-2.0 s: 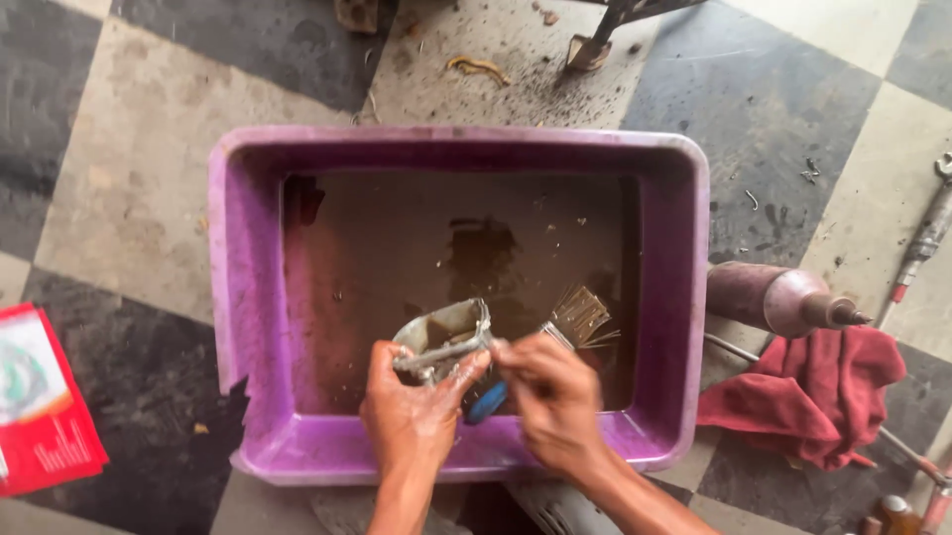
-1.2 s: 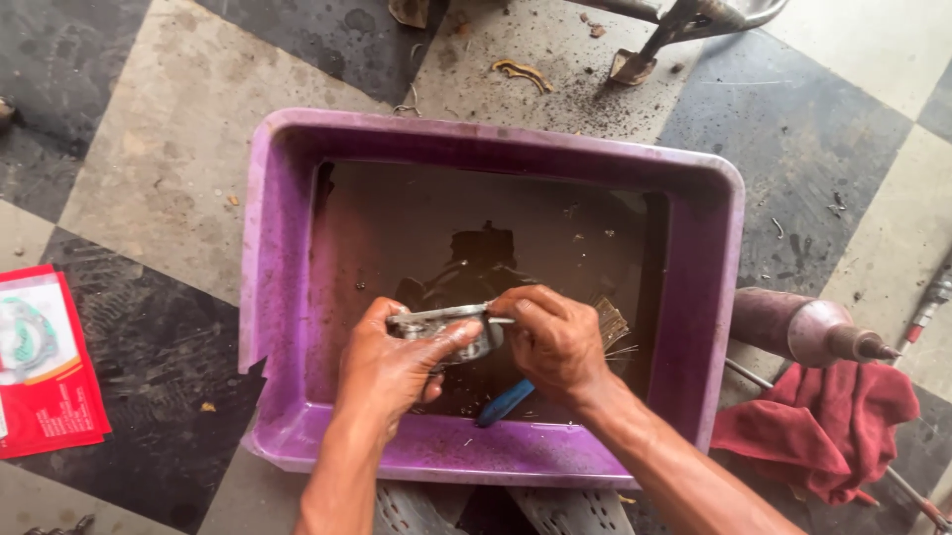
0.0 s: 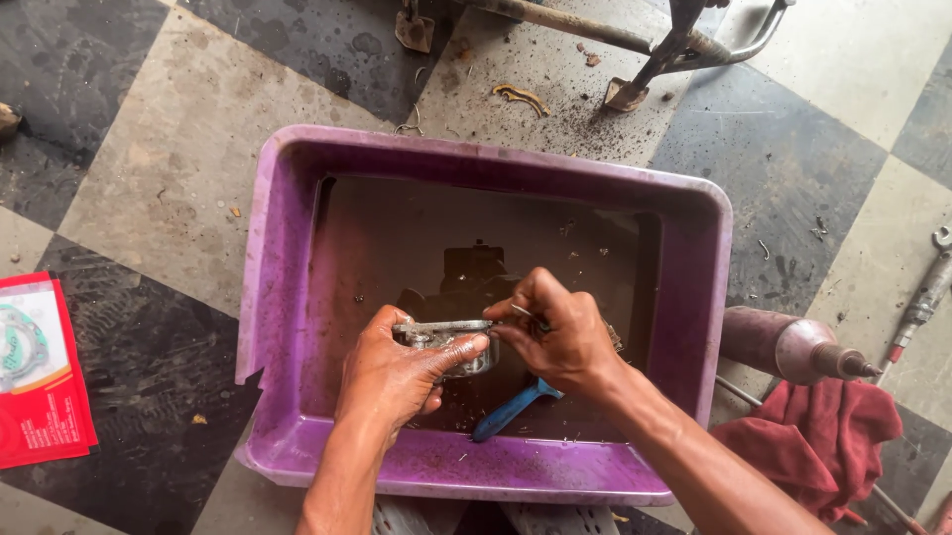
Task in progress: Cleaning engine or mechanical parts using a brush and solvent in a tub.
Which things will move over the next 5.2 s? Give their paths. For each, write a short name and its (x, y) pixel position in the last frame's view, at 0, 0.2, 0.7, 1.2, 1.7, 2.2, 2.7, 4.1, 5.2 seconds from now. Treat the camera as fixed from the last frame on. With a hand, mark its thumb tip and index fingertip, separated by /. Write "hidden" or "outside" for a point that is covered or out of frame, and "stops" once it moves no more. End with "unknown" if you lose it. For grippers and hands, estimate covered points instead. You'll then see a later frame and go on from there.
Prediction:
green-handled screwdriver: (533, 318) (512, 322) (532, 319) (538, 329) (538, 324) (544, 329) (547, 330) (546, 336) hidden
left hand: (481, 342)/(430, 343) (482, 342)/(429, 343) (486, 346)/(432, 342) (489, 345)/(432, 336) (488, 344)/(438, 338) (491, 349)/(429, 343) (493, 358)/(436, 345) (480, 356)/(425, 343) (491, 362)/(439, 344)
right hand: (499, 324)/(526, 306) (502, 325)/(510, 307) (501, 329)/(506, 320) (506, 325)/(509, 315) (500, 329)/(501, 319) (511, 334)/(509, 329) (518, 336)/(512, 329) (511, 344)/(498, 335) (532, 330)/(521, 322)

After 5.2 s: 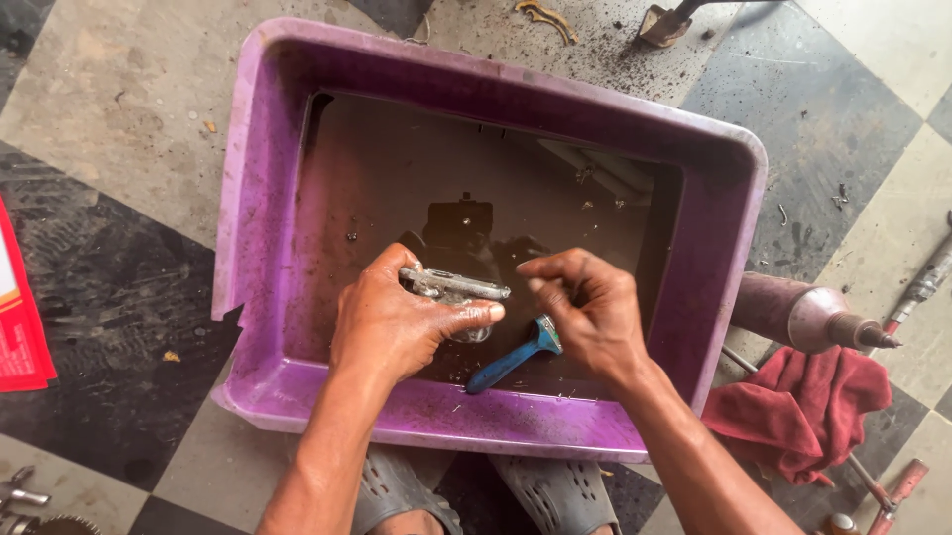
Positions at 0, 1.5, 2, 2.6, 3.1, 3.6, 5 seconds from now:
metal engine cover: (454, 299) (451, 295) (448, 295) (433, 305) (432, 325) (388, 343) (386, 323)
blue-handled paintbrush: (541, 340) (541, 340) (541, 340) (541, 340) (541, 340) (519, 332) (503, 343)
green-handled screwdriver: hidden hidden hidden (675, 358) (756, 386) (685, 429) (685, 429)
left hand: (494, 316)/(433, 293) (493, 313)/(428, 293) (484, 320)/(420, 298) (468, 337)/(363, 267) (438, 352)/(382, 272) (369, 364)/(314, 299) (429, 396)/(366, 299)
right hand: (535, 284)/(523, 274) (565, 263)/(615, 224) (622, 272)/(617, 251) (655, 341)/(640, 291) (716, 391)/(723, 349) (528, 354)/(506, 323) (482, 343)/(477, 324)

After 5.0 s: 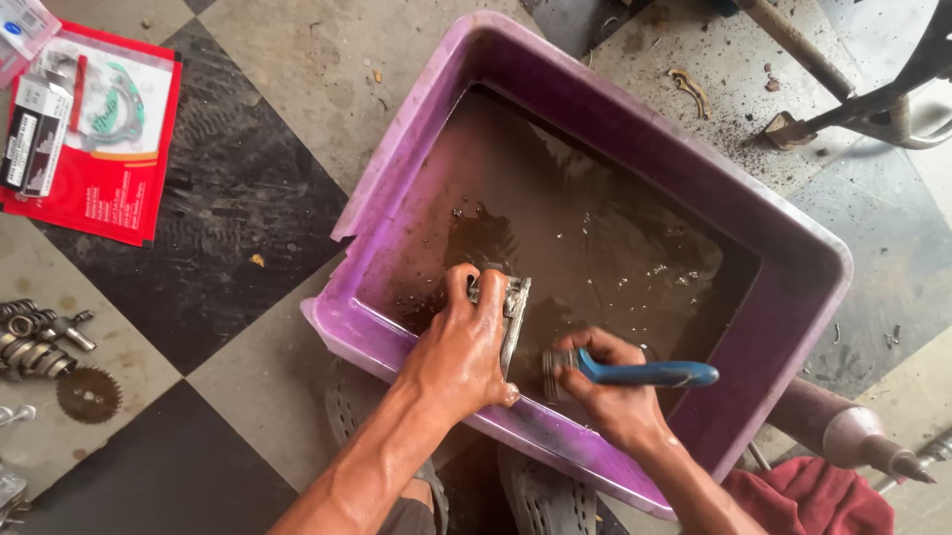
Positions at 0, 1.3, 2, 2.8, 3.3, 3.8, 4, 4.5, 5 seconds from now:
blue-handled paintbrush: (617, 372) (618, 397) (629, 396) stops
left hand: (520, 398)/(498, 292) (540, 381)/(495, 272) (537, 374)/(494, 258) (531, 370)/(498, 250) (531, 369)/(496, 248) (526, 363)/(496, 246) (519, 361)/(489, 245) (516, 361)/(488, 241) (511, 363)/(494, 247)
right hand: (559, 370)/(558, 352) (611, 390)/(578, 367) (542, 336)/(531, 317) (535, 334)/(528, 317) (541, 338)/(528, 309) (543, 333)/(531, 315) (537, 321)/(535, 302) (545, 329)/(520, 313) (544, 333)/(521, 318)

